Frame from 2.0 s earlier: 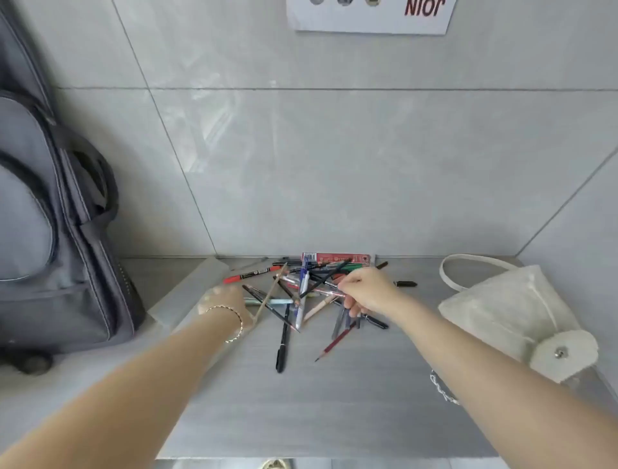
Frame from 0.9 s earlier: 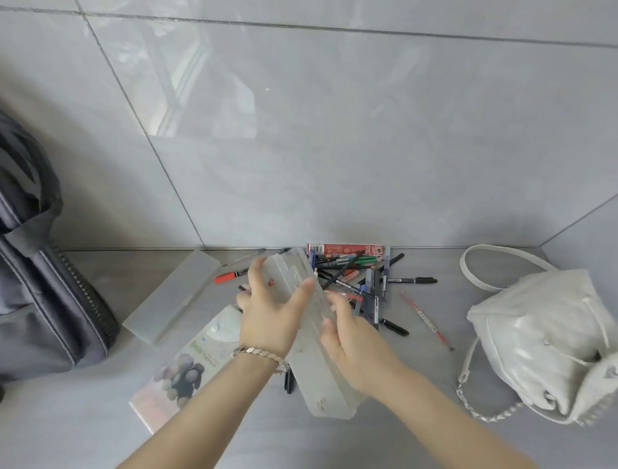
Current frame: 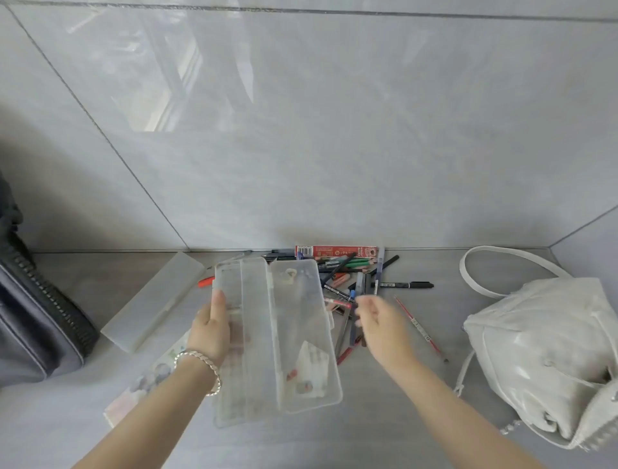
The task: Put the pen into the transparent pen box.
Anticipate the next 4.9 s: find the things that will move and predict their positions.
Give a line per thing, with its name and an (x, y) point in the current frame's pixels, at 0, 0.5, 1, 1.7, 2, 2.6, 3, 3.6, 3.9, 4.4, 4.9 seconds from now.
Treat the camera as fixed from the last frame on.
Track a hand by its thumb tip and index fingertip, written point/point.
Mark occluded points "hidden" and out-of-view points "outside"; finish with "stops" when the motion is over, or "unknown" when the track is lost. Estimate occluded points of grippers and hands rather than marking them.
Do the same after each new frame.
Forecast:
transparent double-sided pen box: (266, 340) (252, 338) (261, 360) (273, 361) (277, 363) (275, 371) (274, 363) (249, 348) (259, 345) (279, 347) (269, 337)
black and silver pen: (368, 288) (368, 288) (358, 312) (294, 372) (305, 398) (296, 388) (301, 393) (259, 358) (272, 351) (300, 368) (276, 349)
dark blue pen with clear cap: (380, 271) (390, 261) (368, 287) (322, 336) (298, 349) (309, 418) (295, 395) (255, 366) (269, 360) (293, 375) (269, 358)
black twin-tip marker: hidden (334, 292) (334, 292) hidden hidden hidden hidden (328, 285) (321, 312) (283, 354) (262, 356)
left hand: (216, 287)/(229, 302) (204, 285)/(226, 307) (212, 313)/(225, 325) (234, 315)/(242, 321) (241, 317)/(246, 317) (232, 321)/(246, 323) (241, 312)/(254, 321) (209, 300)/(223, 308) (214, 302)/(227, 312) (238, 292)/(253, 300) (227, 288)/(245, 297)
right hand: (360, 300)/(350, 301) (385, 281)/(389, 272) (358, 291)/(359, 302) (306, 327)/(301, 337) (275, 326)/(279, 340) (265, 340)/(272, 333) (269, 318)/(277, 323) (329, 288)/(327, 276) (307, 308)/(296, 271) (281, 300)/(279, 276) (284, 290)/(283, 267)

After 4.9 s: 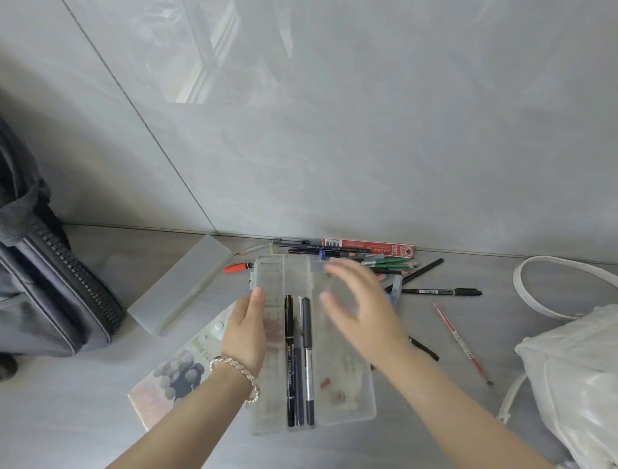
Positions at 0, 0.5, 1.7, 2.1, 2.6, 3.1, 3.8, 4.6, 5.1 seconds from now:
transparent double-sided pen box: (299, 343) (277, 318) (283, 367) (308, 381) (314, 401) (320, 390) (315, 362) (317, 375) (301, 351)
black and silver pen: (308, 361) (287, 334) (293, 386) (321, 407) (329, 427) (333, 419) (319, 380) (327, 407) (313, 370)
dark blue pen with clear cap: (298, 366) (279, 338) (284, 390) (312, 410) (319, 432) (322, 425) (309, 385) (317, 409) (303, 376)
black twin-tip marker: (290, 361) (269, 336) (277, 386) (304, 401) (310, 424) (315, 410) (301, 376) (309, 401) (295, 370)
pink pencil cap: hidden hidden hidden hidden (308, 325) (326, 300) (299, 290) (294, 285) (292, 283)
pink patterned pencil cap: hidden hidden hidden hidden hidden hidden (404, 278) (309, 293) (283, 281)
left hand: (257, 284)/(275, 295) (236, 263)/(254, 274) (241, 307)/(252, 313) (276, 308)/(289, 317) (288, 320)/(301, 328) (307, 311)/(318, 317) (280, 293)/(291, 305) (292, 298)/(303, 314) (274, 282)/(286, 298)
right hand: (319, 294)/(319, 266) (366, 280)/(356, 271) (358, 262)/(353, 243) (289, 292)/(286, 271) (315, 279)/(294, 278) (319, 304)/(316, 278) (408, 275)/(406, 267) (300, 292)/(307, 264) (371, 251)/(361, 244)

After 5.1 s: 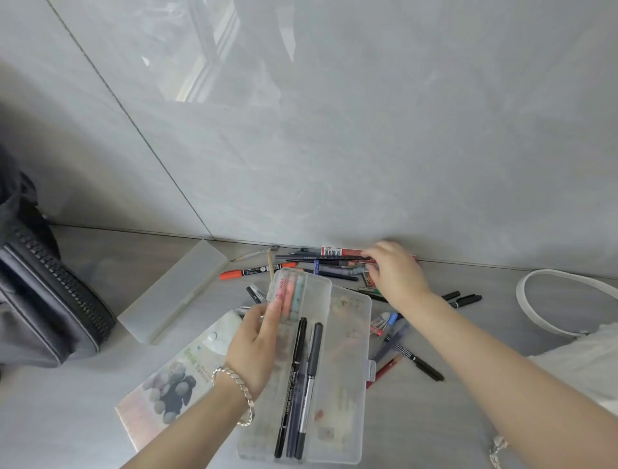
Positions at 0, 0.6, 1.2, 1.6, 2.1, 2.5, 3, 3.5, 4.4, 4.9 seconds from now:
transparent double-sided pen box: (297, 367) (286, 374) (284, 363) (314, 374) (317, 383) (314, 400) (278, 364) (275, 362) (224, 321) (302, 338)
black and silver pen: (309, 389) (292, 395) (299, 372) (331, 392) (329, 357) outside (293, 341) (292, 351) (248, 325) (321, 315)
dark blue pen with clear cap: (298, 395) (281, 401) (292, 380) (323, 399) hidden hidden hidden hidden (243, 330) (264, 358)
black twin-tip marker: (291, 387) (274, 393) (280, 377) (312, 393) (318, 400) (317, 443) (278, 346) (274, 351) (233, 332) (307, 316)
pink pencil cap: (289, 295) (271, 303) (247, 297) (279, 305) (279, 311) (288, 323) (237, 312) (235, 308) (184, 276) (268, 281)
teal pencil cap: (298, 295) (281, 303) (257, 294) (288, 303) (290, 309) (298, 321) (246, 307) (245, 304) (194, 271) (277, 278)
pink patterned pencil cap: (280, 293) (262, 300) (238, 295) (269, 303) (270, 311) (277, 318) (226, 314) (226, 308) (175, 276) (259, 282)
red and black eraser: (368, 279) (373, 280) (362, 314) (347, 361) (286, 409) (288, 389) (259, 362) (254, 357) (202, 315) (286, 333)
grey-blue pencil cap: hidden hidden (374, 263) (353, 312) (312, 431) (305, 410) (282, 399) (261, 384) (232, 364) (252, 391)
lavender pencil cap: hidden hidden hidden hidden hidden hidden (333, 284) (333, 284) (330, 255) (292, 377)
left hand: (270, 295)/(283, 310) (254, 305)/(268, 323) (234, 300)/(253, 317) (266, 304)/(282, 322) (274, 315)/(293, 324) (277, 327)/(293, 344) (230, 315)/(244, 333) (227, 312)/(244, 324) (174, 280)/(190, 288) (273, 288)/(276, 301)
right hand: (372, 261)/(361, 253) (369, 281)/(367, 271) (362, 270)/(373, 272) (335, 314)/(348, 345) (276, 438)/(279, 405) (296, 418)/(289, 403) (258, 398)/(259, 379) (266, 447)/(256, 407) (334, 267)/(325, 244) (288, 379)/(269, 338)

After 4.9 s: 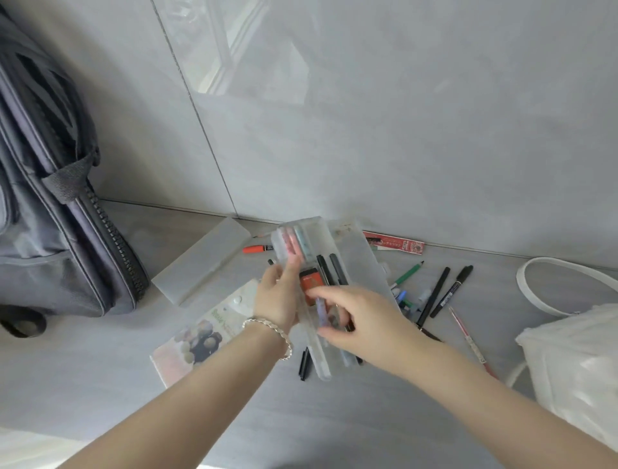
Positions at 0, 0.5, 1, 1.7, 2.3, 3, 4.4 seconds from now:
transparent double-sided pen box: (323, 295) (297, 323) (251, 318) (297, 309) (298, 317) (320, 323) (308, 332)
black and silver pen: (341, 276) (314, 335) (269, 327) (311, 294) (325, 326) hidden (277, 360)
dark blue pen with clear cap: (287, 315) (308, 341) (262, 332) (291, 332) (318, 333) hidden hidden
black twin-tip marker: (328, 276) (299, 336) (254, 332) (295, 296) (308, 332) hidden (285, 361)
pink pencil cap: (295, 244) (267, 270) (212, 271) (259, 265) (263, 265) hidden hidden
teal pencil cap: (303, 242) (276, 268) (221, 268) (268, 261) (272, 261) hidden hidden
pink patterned pencil cap: (287, 245) (258, 269) (203, 271) (250, 266) (255, 265) hidden hidden
red and black eraser: (312, 285) (279, 311) (228, 311) (280, 304) (281, 308) hidden (305, 335)
grey-blue pencil cap: (275, 343) (294, 368) (251, 363) (281, 366) (309, 368) hidden hidden
lavender pencil cap: (322, 311) (286, 373) (242, 368) (272, 371) (301, 375) hidden hidden
yellow pencil cap: hidden hidden hidden (300, 348) (289, 376) hidden hidden
left hand: (301, 247)/(300, 265) (255, 274)/(265, 279) (201, 278)/(215, 280) (257, 272)/(268, 281) (261, 264)/(273, 275) (314, 278)/(306, 282) (272, 278)/(284, 297)
right hand: (314, 322)/(297, 288) (343, 300)/(331, 294) (346, 291)/(341, 281) (287, 346)/(270, 311) (336, 317)/(324, 293) (301, 352)/(347, 277) (388, 307)/(368, 305)

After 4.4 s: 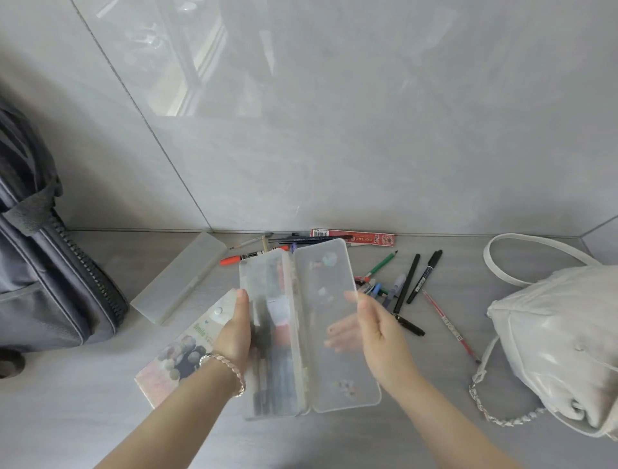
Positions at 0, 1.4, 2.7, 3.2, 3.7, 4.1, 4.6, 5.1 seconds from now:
transparent double-sided pen box: (285, 332) (303, 333) (290, 325) (297, 327) (312, 324) (301, 326) (298, 326) (292, 325)
black and silver pen: (257, 363) (272, 360) hidden hidden hidden hidden hidden hidden
black twin-tip marker: (265, 363) (287, 354) (277, 343) (286, 345) (300, 341) (288, 344) hidden hidden
red and black eraser: (282, 335) (299, 333) hidden hidden hidden hidden hidden hidden
pair of black markers: (416, 280) (353, 270) (305, 334) (314, 338) (330, 338) (316, 338) (312, 341) (309, 339)
black twin-tip marker: (406, 324) (406, 324) (399, 331) (427, 295) (423, 335) (419, 381) (398, 378) hidden
red gel pen: (451, 327) (451, 327) (451, 327) (451, 327) (433, 308) (370, 310) (318, 303) (280, 343)
left hand: (244, 284)/(261, 302) (261, 288)/(273, 304) (245, 286)/(252, 297) (255, 286)/(266, 299) (276, 280)/(290, 303) (263, 282)/(270, 299) (257, 282)/(269, 295) (255, 281)/(265, 295)
right hand: (357, 296)/(339, 298) (336, 257)/(330, 243) (403, 336)/(406, 330) (458, 263)/(459, 254) (444, 330)/(441, 312) (367, 308)/(348, 284) (304, 282)/(303, 316) (283, 294)/(293, 270)

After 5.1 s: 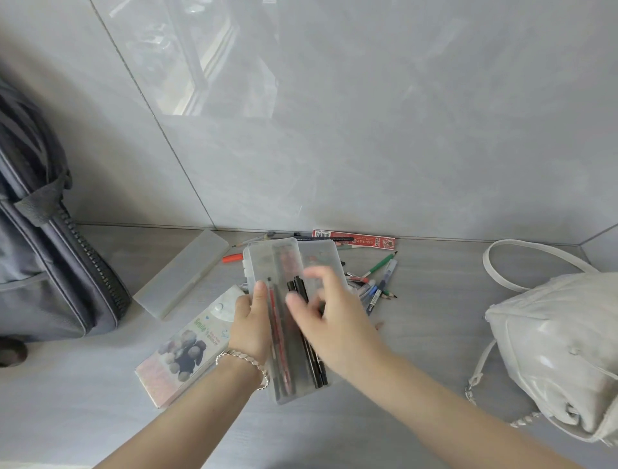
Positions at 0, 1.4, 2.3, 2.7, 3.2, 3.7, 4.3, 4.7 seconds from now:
transparent double-sided pen box: (292, 321) (293, 323) (263, 324) (270, 324) (294, 326) (286, 304) (294, 313) (306, 326)
pair of black markers: (309, 334) (301, 338) (270, 337) (280, 338) (295, 292) (292, 285) (314, 321) (317, 346)
black twin-tip marker: hidden (282, 334) (257, 338) (264, 340) (269, 313) (275, 286) hidden hidden
red gel pen: (280, 338) (271, 332) (247, 334) (255, 336) hidden hidden (292, 336) hidden
peach pen: hidden hidden (344, 289) (347, 287) (284, 366) (286, 357) (288, 348) (295, 369)
clear pen with blue cap: hidden hidden (369, 307) (368, 301) (289, 308) (290, 322) (354, 293) (293, 307)
dark blue pen with clear cap: (380, 286) (380, 286) (376, 270) (370, 263) (254, 290) (269, 294) (301, 326) (303, 348)
left hand: (257, 277)/(266, 292) (260, 275)/(278, 293) (219, 282)/(238, 300) (223, 285)/(238, 289) (259, 291)/(276, 308) (251, 272)/(270, 282) (281, 294)/(269, 293) (291, 285)/(291, 295)
right hand: (285, 288)/(295, 266) (301, 278)/(303, 255) (366, 280)/(368, 288) (360, 271)/(358, 286) (260, 303)/(279, 326) (277, 338)/(293, 333) (347, 239)/(330, 227) (283, 295)/(267, 266)

